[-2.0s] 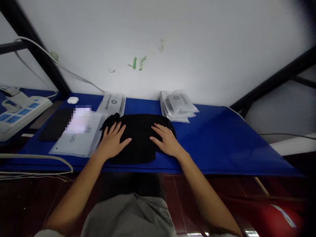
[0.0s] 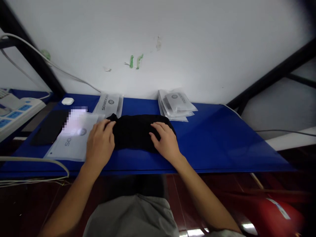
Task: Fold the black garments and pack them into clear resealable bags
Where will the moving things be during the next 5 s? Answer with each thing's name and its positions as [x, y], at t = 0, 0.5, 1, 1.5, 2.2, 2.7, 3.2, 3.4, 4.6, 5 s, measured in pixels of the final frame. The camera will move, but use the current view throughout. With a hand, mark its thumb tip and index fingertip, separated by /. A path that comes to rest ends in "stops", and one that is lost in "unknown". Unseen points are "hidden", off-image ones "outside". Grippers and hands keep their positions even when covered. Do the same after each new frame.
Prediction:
black fabric garment: [138, 133] [138, 132] [138, 133] [138, 133] [138, 133] [136, 141] [138, 136] stops
left hand: [113, 130]/[116, 123] [128, 144]/[127, 135] [129, 146]/[128, 135] [126, 143]/[133, 135] [110, 145]/[117, 142] [106, 151]/[112, 150] [113, 125]/[116, 119] [126, 138]/[124, 129] [120, 133]/[119, 126] [119, 133]/[118, 125]
right hand: [151, 133]/[148, 126] [143, 147]/[141, 137] [143, 150]/[140, 137] [147, 143]/[140, 136] [161, 148]/[149, 139] [169, 153]/[155, 150] [159, 125]/[157, 122] [144, 139]/[144, 132] [150, 139]/[147, 128] [150, 138]/[148, 129]

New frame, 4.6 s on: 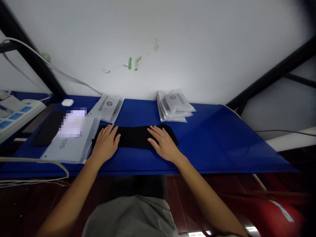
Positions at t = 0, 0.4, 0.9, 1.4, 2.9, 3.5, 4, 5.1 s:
black fabric garment: [135, 137] [135, 137] [135, 137] [135, 136] [135, 138] [144, 139] [144, 138] [137, 140]
left hand: [119, 134]/[118, 127] [118, 134]/[117, 126] [105, 138]/[98, 131] [103, 139]/[96, 140] [103, 133]/[98, 122] [133, 135]/[132, 125] [133, 136]/[130, 126] [112, 140]/[108, 143]
right hand: [148, 139]/[145, 129] [148, 139]/[146, 129] [148, 139]/[146, 129] [148, 139]/[147, 130] [158, 138]/[157, 129] [157, 139]/[156, 130] [158, 139]/[156, 129] [161, 137]/[158, 129]

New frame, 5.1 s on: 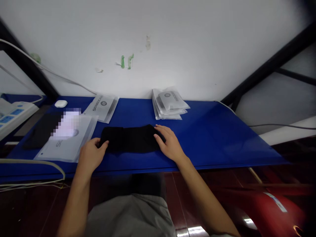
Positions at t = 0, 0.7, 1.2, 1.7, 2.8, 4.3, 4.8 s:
black fabric garment: [132, 139] [148, 137] [147, 138] [143, 139] stops
left hand: [107, 140]/[104, 143] [140, 129]/[140, 129] [138, 133]/[137, 126] [126, 135]/[125, 131] [123, 137]/[124, 133] [98, 135]/[93, 130] [86, 138]/[87, 136]
right hand: [155, 135]/[152, 128] [159, 133]/[156, 127] [163, 132]/[159, 127] [153, 138]/[154, 127] [141, 138]/[137, 129] [142, 142]/[137, 132] [143, 141]/[138, 132]

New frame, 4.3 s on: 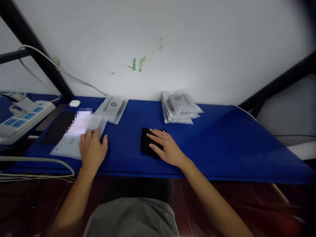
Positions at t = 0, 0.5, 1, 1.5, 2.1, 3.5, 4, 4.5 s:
black fabric garment: [151, 142] [151, 142] [153, 143] [158, 144] [158, 144] [149, 148] [147, 147] [147, 146]
frosted resealable bag with logo: [80, 136] [80, 137] [127, 125] [138, 120] [135, 118] [133, 118] stops
left hand: [107, 135]/[103, 130] [96, 137]/[97, 135] [126, 132]/[130, 130] [138, 129]/[139, 129] [132, 127]/[131, 130] stops
right hand: [150, 145]/[145, 134] [151, 145]/[146, 135] [153, 145]/[150, 137] [159, 144]/[156, 136] [156, 146]/[157, 136] [154, 166]/[146, 142] [153, 160]/[142, 142] [151, 155]/[143, 139]

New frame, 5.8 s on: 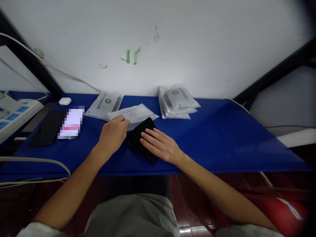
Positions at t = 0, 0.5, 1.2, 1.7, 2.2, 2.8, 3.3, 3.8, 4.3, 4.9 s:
black fabric garment: [145, 140] [143, 140] [141, 128] [140, 137] [140, 137] [143, 132] [141, 135] [139, 135] [136, 133] [135, 126]
frosted resealable bag with logo: [132, 116] [132, 111] [126, 111] [128, 112] [129, 116] [128, 114] [124, 116] [122, 114] [121, 113] [111, 115]
left hand: [127, 123]/[129, 127] [133, 126]/[135, 129] [121, 119]/[123, 119] [120, 119]/[124, 119] [125, 122]/[129, 125] [125, 124]/[130, 126] [125, 125]/[128, 125] [126, 126]/[129, 127] [127, 126]/[130, 127] [117, 131]/[121, 129]
right hand: [148, 145]/[140, 142] [145, 141]/[136, 139] [150, 129]/[137, 122] [146, 140]/[136, 138] [145, 140]/[136, 138] [150, 134]/[140, 128] [148, 137]/[137, 132] [143, 135]/[133, 132] [138, 133]/[129, 129] [145, 130]/[129, 117]

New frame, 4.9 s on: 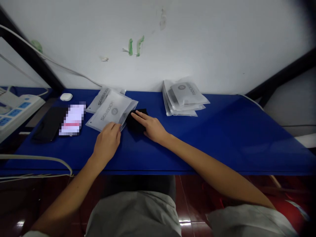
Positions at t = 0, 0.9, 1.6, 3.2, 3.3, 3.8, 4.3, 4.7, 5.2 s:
black fabric garment: [137, 123] [142, 136] [136, 130] [132, 126] [132, 125] [137, 124] stops
frosted resealable bag with logo: [113, 111] [131, 111] [129, 110] [128, 116] [126, 116] [135, 116] stops
left hand: [119, 128]/[123, 126] [126, 127]/[131, 126] [119, 129]/[123, 126] [118, 135]/[128, 134] [120, 136]/[129, 134] [119, 133]/[123, 131] [118, 134]/[122, 132] [121, 136]/[124, 132] [122, 137]/[126, 131]
right hand: [148, 128]/[131, 114] [149, 137]/[137, 132] [148, 135]/[131, 121] [131, 125]/[121, 122] [127, 122]/[119, 118] [133, 133]/[128, 119] [132, 135]/[128, 123] [145, 142]/[140, 137] [146, 135]/[145, 130]

